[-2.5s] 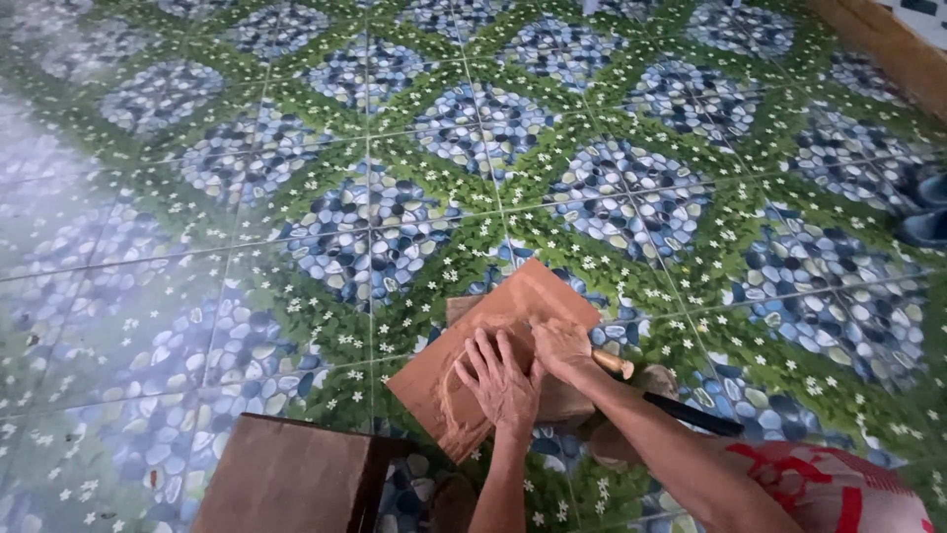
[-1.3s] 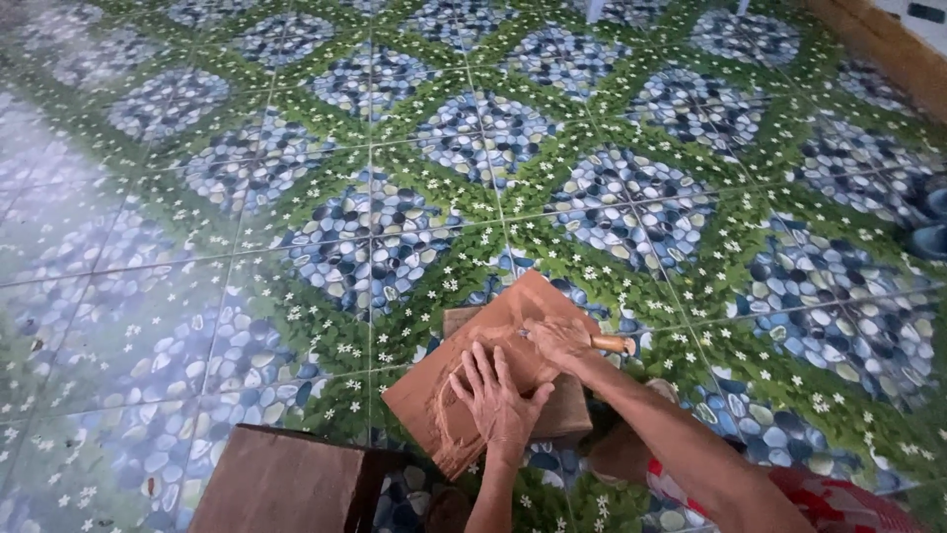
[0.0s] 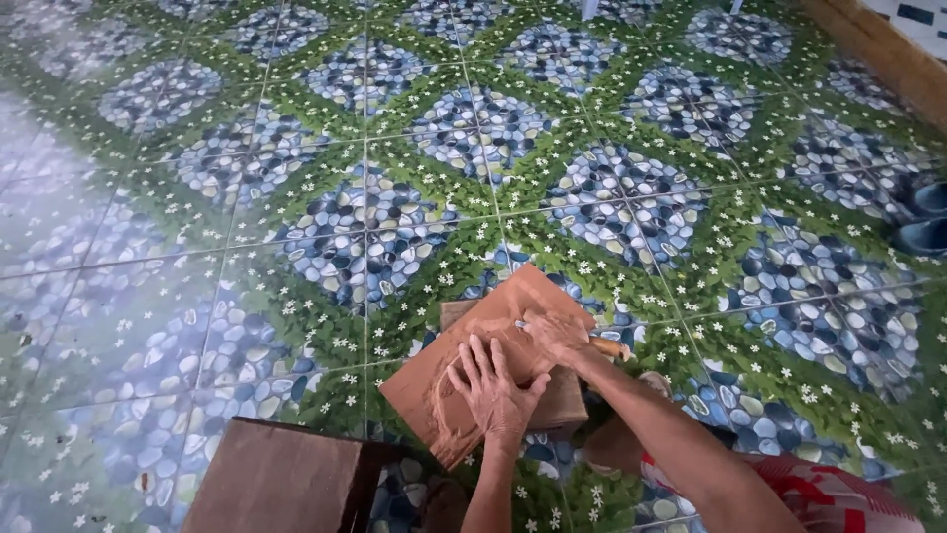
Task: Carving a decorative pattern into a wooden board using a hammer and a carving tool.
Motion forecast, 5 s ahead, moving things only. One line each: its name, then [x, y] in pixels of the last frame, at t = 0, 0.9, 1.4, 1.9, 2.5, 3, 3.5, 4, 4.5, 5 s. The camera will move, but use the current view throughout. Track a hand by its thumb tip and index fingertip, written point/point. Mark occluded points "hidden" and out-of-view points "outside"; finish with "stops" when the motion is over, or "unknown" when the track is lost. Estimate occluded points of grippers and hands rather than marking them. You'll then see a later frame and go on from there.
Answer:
carved reddish-brown wooden board: [485, 358] [486, 358] [488, 357] [489, 364] [478, 295] [462, 288] [481, 281] [468, 278] [469, 286] [472, 299]
wooden-handled carving chisel: [576, 339] [575, 340] [578, 342] [593, 356] [546, 202] [521, 192] [585, 268] [591, 258] [575, 266] [569, 270]
left hand: [549, 373]/[493, 341] [552, 370]/[496, 342] [551, 363]/[495, 340] [485, 334]/[468, 317] [437, 292]/[429, 291] [413, 213]/[411, 213] [371, 205]/[367, 199] [353, 198]/[360, 194] [386, 200]/[388, 197] [400, 201]/[406, 210]
right hand: [533, 335]/[531, 331] [532, 332]/[524, 313] [540, 335]/[537, 332] [565, 311]/[571, 319] [516, 198]/[520, 209] [483, 191]/[489, 190] [521, 261]/[515, 248] [518, 263]/[513, 260] [508, 267]/[505, 265] [506, 271]/[510, 273]

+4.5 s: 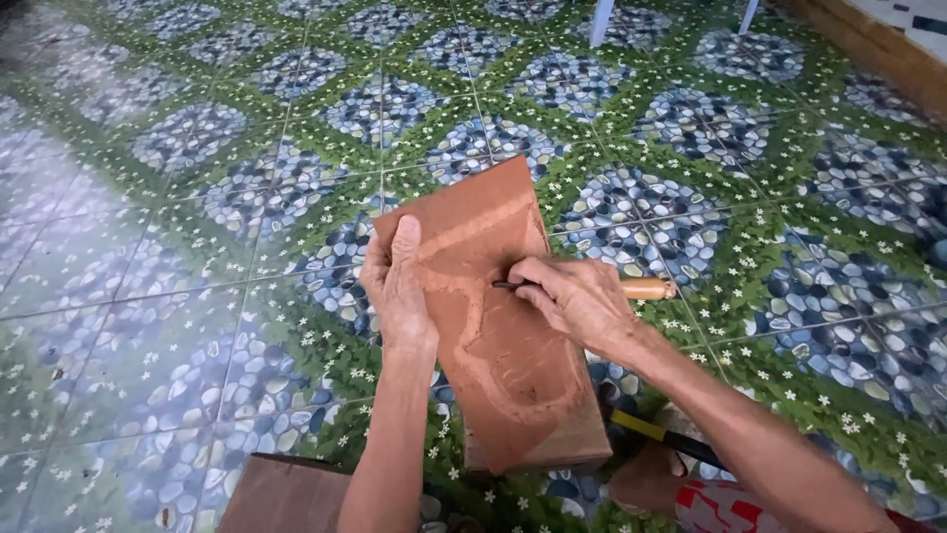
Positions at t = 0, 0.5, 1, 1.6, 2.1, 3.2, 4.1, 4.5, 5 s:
carved reddish-brown wooden board: [484, 308] [487, 321] [506, 335] [512, 357] [484, 338] [494, 316] [480, 356] [472, 374] [472, 380]
wooden-handled carving chisel: [587, 287] [582, 291] [586, 305] [581, 314] [547, 306] [580, 335] [571, 372] [547, 388] [558, 405]
left hand: [403, 226]/[406, 224] [417, 228]/[422, 235] [443, 241]/[448, 256] [442, 264]/[445, 282] [407, 260]/[406, 258] [460, 287]/[453, 269] [453, 374]/[459, 363] [464, 399]/[453, 380] [456, 415]/[445, 392]
right hand: [522, 289]/[518, 287] [520, 293]/[524, 295] [532, 309]/[540, 317] [532, 322]/[534, 323] [496, 315]/[505, 315] [543, 321]/[541, 311] [548, 342]/[539, 336] [518, 369]/[507, 361] [509, 375]/[502, 361]

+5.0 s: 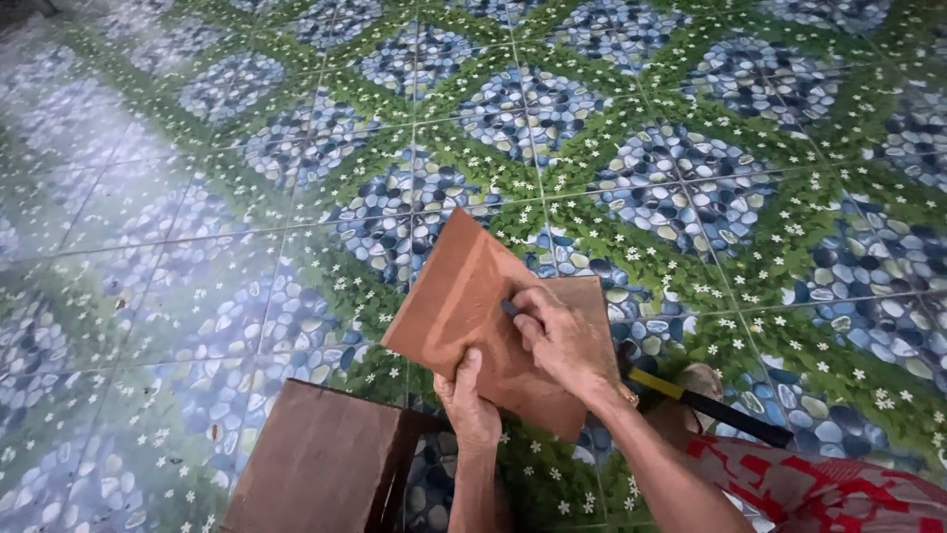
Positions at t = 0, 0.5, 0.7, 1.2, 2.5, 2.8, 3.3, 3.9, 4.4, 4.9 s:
carved reddish-brown wooden board: [488, 326] [492, 330] [491, 331] [472, 301] [548, 290] [547, 290] [553, 296] [541, 295] stops
wooden-handled carving chisel: [570, 352] [567, 366] [564, 364] [647, 335] [638, 339] [634, 342] [646, 339] [634, 336] [618, 348] [630, 338]
left hand: [471, 357]/[462, 336] [478, 363]/[465, 345] [471, 363]/[462, 344] [424, 340]/[423, 311] [533, 351]/[523, 327] [527, 344]/[519, 320] [500, 339]/[488, 308] [515, 354]/[498, 328] [508, 355]/[494, 329] [508, 360]/[483, 327]
right hand: [523, 322]/[518, 308] [519, 329]/[513, 314] [520, 332]/[515, 317] [600, 313]/[592, 296] [595, 317]/[600, 324] [590, 323]/[598, 328] [610, 313]/[610, 310] [587, 319]/[590, 322] [577, 329]/[583, 332] [582, 314]/[583, 323]

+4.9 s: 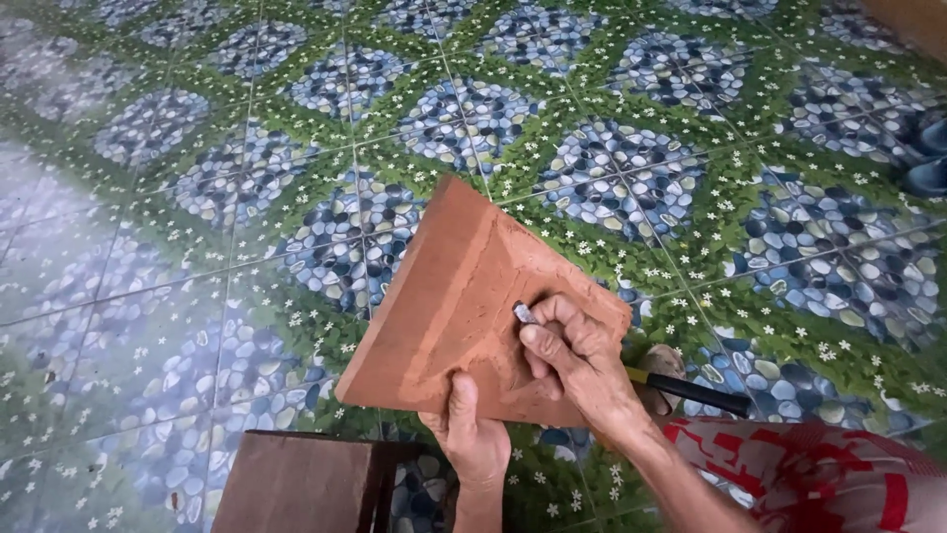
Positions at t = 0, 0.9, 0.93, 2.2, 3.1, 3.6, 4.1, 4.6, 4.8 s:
carved reddish-brown wooden board: [482, 317] [473, 310] [472, 311] [471, 304] [486, 304] [505, 320] [489, 306] stops
wooden-handled carving chisel: [577, 348] [560, 363] [559, 363] [552, 360] [564, 366] [577, 357] [570, 365] stops
left hand: [463, 385]/[435, 355] [460, 388]/[431, 364] [460, 388]/[429, 363] [448, 356]/[434, 339] [464, 357]/[449, 335] [468, 354]/[461, 331] [468, 361]/[448, 342] [462, 357]/[452, 336] [461, 360]/[442, 338]
right hand: [528, 330]/[531, 339] [520, 339]/[511, 344] [518, 336]/[512, 347] [506, 309]/[500, 322] [524, 315]/[521, 320] [539, 328]/[528, 311] [525, 316]/[518, 316] [527, 330]/[516, 314] [521, 323]/[513, 318]

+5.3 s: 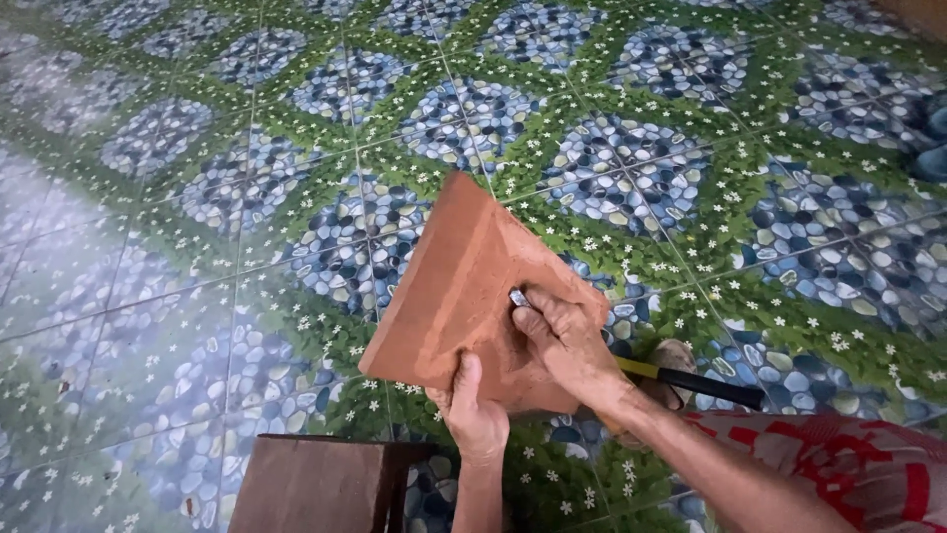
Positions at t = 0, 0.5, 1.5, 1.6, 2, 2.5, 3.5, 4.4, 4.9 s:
right hand: [524, 319]/[508, 315] [529, 326]/[518, 313] [527, 330]/[520, 316] [527, 327]/[520, 318] [528, 310]/[531, 324] [521, 318]/[520, 330] [518, 327]/[515, 332] [523, 335]/[515, 318] [520, 322]/[513, 330]

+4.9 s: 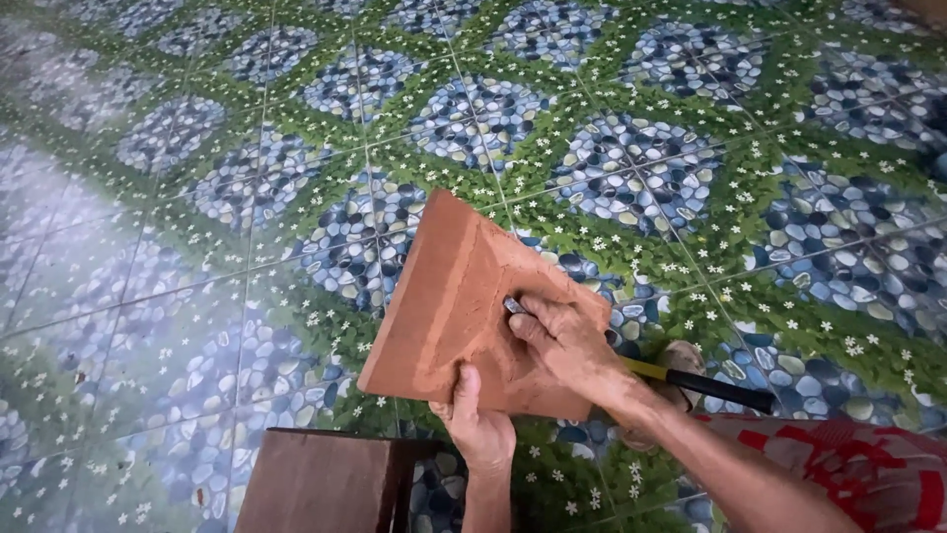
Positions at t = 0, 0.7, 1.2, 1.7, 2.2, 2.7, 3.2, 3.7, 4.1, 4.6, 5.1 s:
carved reddish-brown wooden board: [482, 317] [487, 323] [515, 335] [533, 344] [508, 338] [497, 338] [494, 336] [486, 333] stops
wooden-handled carving chisel: [565, 358] [569, 357] [657, 305] [682, 312] [654, 362] [616, 373] [605, 374] [593, 379] [581, 374] [572, 370] [587, 367]
left hand: [467, 375]/[446, 349] [440, 372]/[431, 343] [442, 366]/[454, 335] [484, 383]/[480, 362] [473, 391]/[466, 361] [482, 399]/[467, 363] [482, 402]/[460, 363] [487, 400]/[459, 364] [486, 398]/[459, 361] [484, 400]/[453, 366] [469, 393]/[441, 361]
right hand: [519, 324]/[513, 331] [524, 326]/[516, 315] [594, 281]/[596, 270] [607, 292]/[599, 295] [597, 338]/[578, 327] [545, 351]/[544, 344] [540, 346]/[538, 337] [531, 347]/[525, 326] [527, 341]/[520, 344] [517, 335]/[516, 347] [521, 346]/[515, 337]

